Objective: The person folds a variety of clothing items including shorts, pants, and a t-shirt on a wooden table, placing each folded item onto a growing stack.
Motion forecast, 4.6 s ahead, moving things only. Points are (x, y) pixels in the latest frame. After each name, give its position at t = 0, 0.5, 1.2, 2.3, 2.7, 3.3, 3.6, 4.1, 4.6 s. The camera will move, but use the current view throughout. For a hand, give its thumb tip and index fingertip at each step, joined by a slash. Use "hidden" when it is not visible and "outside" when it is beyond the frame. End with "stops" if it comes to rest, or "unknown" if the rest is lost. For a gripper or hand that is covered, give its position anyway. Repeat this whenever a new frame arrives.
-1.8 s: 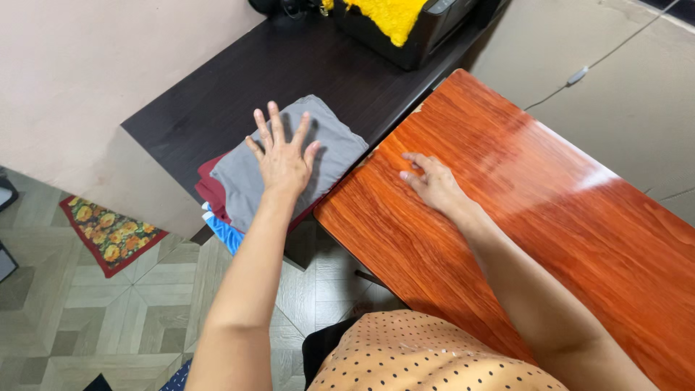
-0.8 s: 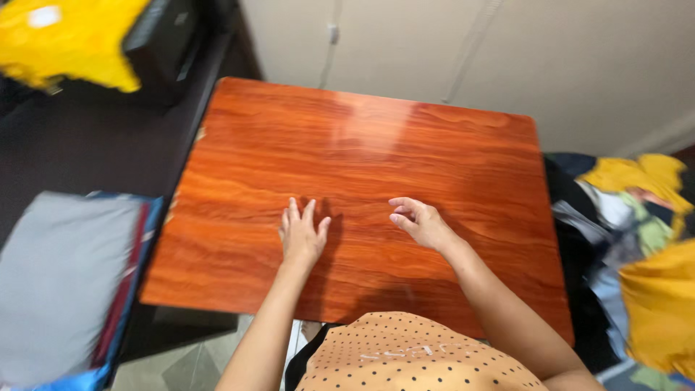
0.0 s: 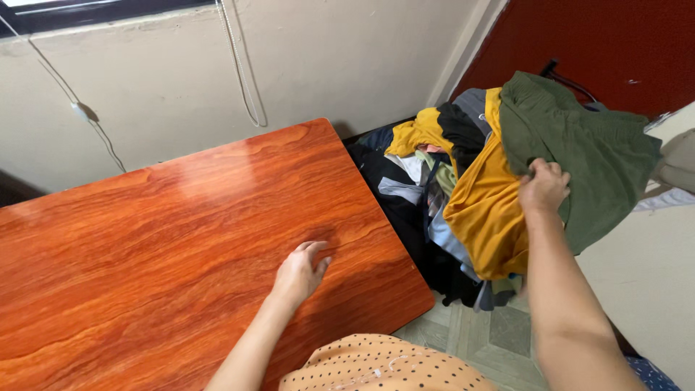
olive green shorts: (581, 152) (446, 206) (316, 303) (125, 371) (201, 311) (187, 325) (192, 330) (220, 255) (271, 287)
left hand: (328, 259)/(323, 242) (300, 218)/(299, 206) (291, 270)/(292, 251) (47, 350)/(52, 343) (117, 222)/(124, 245) (220, 285)/(195, 237) (224, 272)/(185, 197) (215, 225)/(210, 188) (270, 360)/(297, 334)
right hand: (527, 176)/(534, 169) (341, 216)/(347, 220) (309, 276)/(303, 244) (328, 227)/(337, 204) (274, 153)/(300, 148) (277, 235)/(281, 197) (314, 252)/(292, 210) (301, 162)/(294, 149) (362, 289)/(343, 301)

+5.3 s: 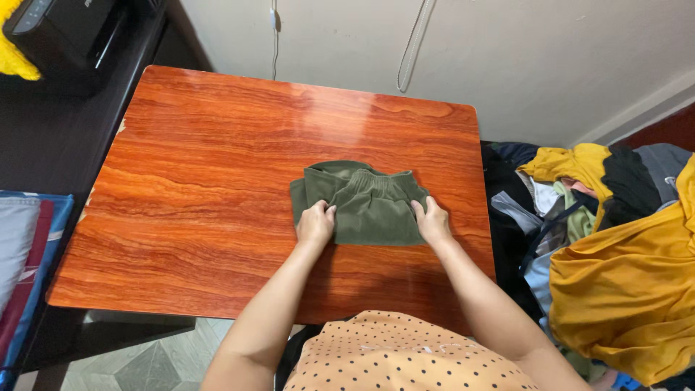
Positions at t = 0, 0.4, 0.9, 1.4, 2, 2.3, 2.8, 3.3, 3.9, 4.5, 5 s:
olive green shorts: (367, 206) (366, 201) (277, 226) outside outside outside stops
yellow Nike shirt: (630, 288) (630, 288) (630, 288) (630, 288) (630, 288) (630, 288) (630, 288) (630, 288) (659, 270) outside (544, 216)
left hand: (334, 206)/(326, 209) (337, 200)/(292, 179) (231, 246)/(206, 214) outside outside outside (16, 223)/outside (282, 215)/(277, 195) (454, 249)/(461, 233) (510, 228)/(534, 175) (409, 125)/(412, 108)
right hand: (413, 203)/(425, 203) (404, 203)/(428, 210) (320, 203)/(316, 174) outside outside (41, 214)/(19, 191) (176, 207)/(169, 188) (324, 213)/(323, 202) (663, 229)/outside (568, 184)/(569, 183) (505, 228)/(516, 207)

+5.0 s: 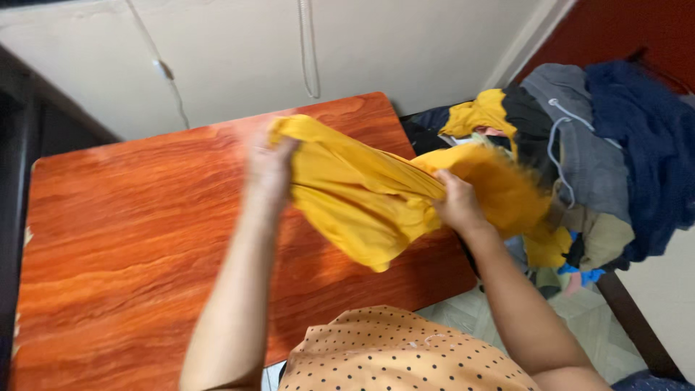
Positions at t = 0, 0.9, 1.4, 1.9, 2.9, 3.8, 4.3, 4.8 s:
yellow Nike shirt: (396, 195) (277, 269) (283, 266) (279, 264) (185, 253) (275, 250) (281, 237) (237, 56)
left hand: (298, 139)/(295, 122) (162, 287)/(149, 281) (180, 266)/(178, 269) (201, 250)/(170, 260) outside (27, 298)/(58, 279) outside outside
right hand: (430, 196)/(432, 174) (441, 230)/(432, 220) (425, 235)/(420, 222) (411, 239)/(404, 226) (427, 241)/(428, 221) (469, 140)/(476, 140) (501, 131)/(503, 121) (517, 7)/outside

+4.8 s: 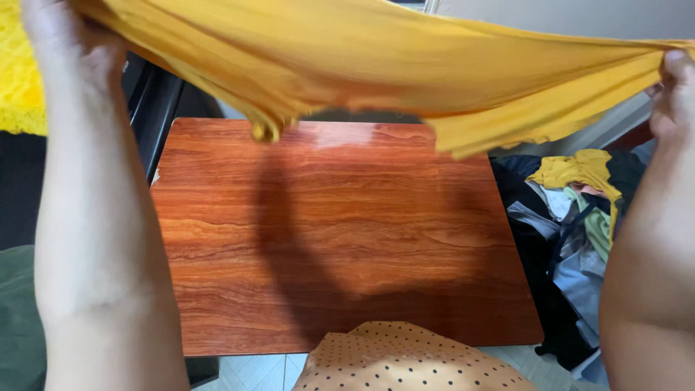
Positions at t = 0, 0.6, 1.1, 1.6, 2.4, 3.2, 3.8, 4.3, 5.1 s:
yellow Nike shirt: (369, 65) (331, 206) (349, 248) (353, 246) (358, 258) (357, 129) (351, 240) stops
left hand: outside (141, 303)/(141, 282) (169, 338)/(161, 323) (269, 199)/(254, 182) (205, 194)/(199, 186) (114, 128)/(84, 100) (191, 327)/(192, 311) (272, 179)/(276, 153) (189, 189)/(181, 183)
right hand: (658, 63)/(666, 55) (533, 245)/(531, 237) (535, 291)/(535, 285) (466, 203)/(472, 189) (517, 175)/(527, 170) (636, 124)/(649, 120) (527, 269)/(525, 262) (460, 175)/(479, 162) (489, 176)/(491, 166)

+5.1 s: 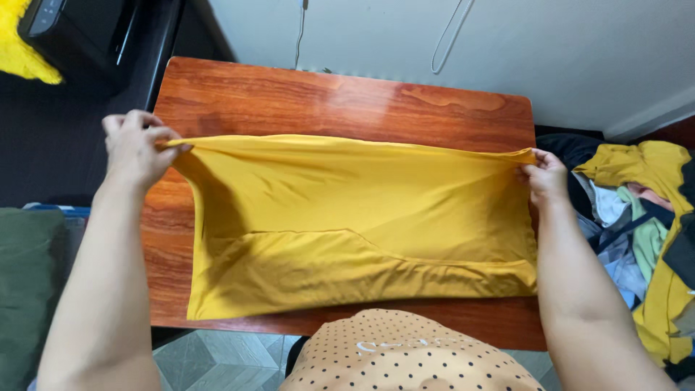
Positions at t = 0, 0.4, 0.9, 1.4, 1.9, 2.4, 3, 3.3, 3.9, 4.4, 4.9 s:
yellow Nike shirt: (358, 223) (359, 249) (354, 250) (354, 251) (370, 243) (402, 241) (434, 245) (442, 220) (462, 237) (450, 175) (420, 223)
left hand: (184, 153)/(175, 145) (191, 284)/(195, 253) (279, 221)/(261, 198) (200, 238)/(191, 240) (398, 234)/(379, 194) (359, 244)/(339, 206) (403, 235)/(423, 199) (399, 217)/(415, 183) (378, 143)/(394, 149) (386, 231)/(403, 219) (365, 214)/(376, 219)
right hand: (523, 163)/(527, 152) (539, 220)/(539, 211) (420, 224)/(441, 196) (496, 207)/(515, 194) (456, 209)/(415, 212) (467, 216)/(454, 214) (447, 189)/(460, 148) (522, 177)/(516, 176) (591, 166)/(576, 159) (538, 237)/(523, 225) (483, 215)/(465, 211)

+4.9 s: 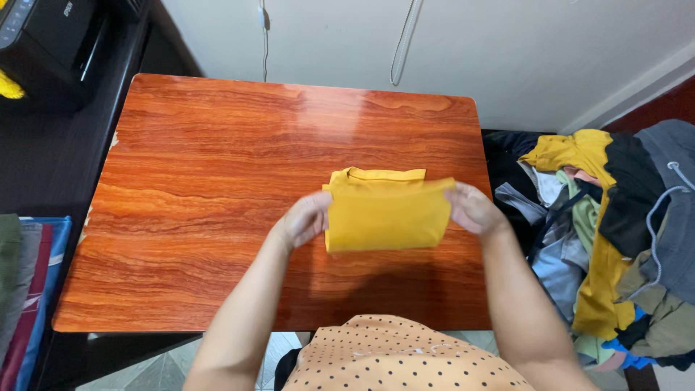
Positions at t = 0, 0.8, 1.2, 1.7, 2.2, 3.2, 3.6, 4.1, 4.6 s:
yellow Nike shirt: (386, 212) (367, 210) (367, 210) (301, 231) (11, 254) outside outside outside hidden
left hand: (334, 208)/(345, 212) (364, 214)/(360, 185) (337, 215)/(307, 204) (265, 249)/(240, 234) outside outside (62, 215)/(30, 198) (324, 211)/(321, 191) (453, 240)/(462, 225)
right hand: (442, 201)/(427, 199) (370, 211)/(383, 181) (400, 210)/(427, 194) (334, 217)/(335, 196) (27, 219)/(7, 215) (126, 212)/(121, 192) (225, 204)/(223, 191) (376, 213)/(376, 203) (663, 214)/outside

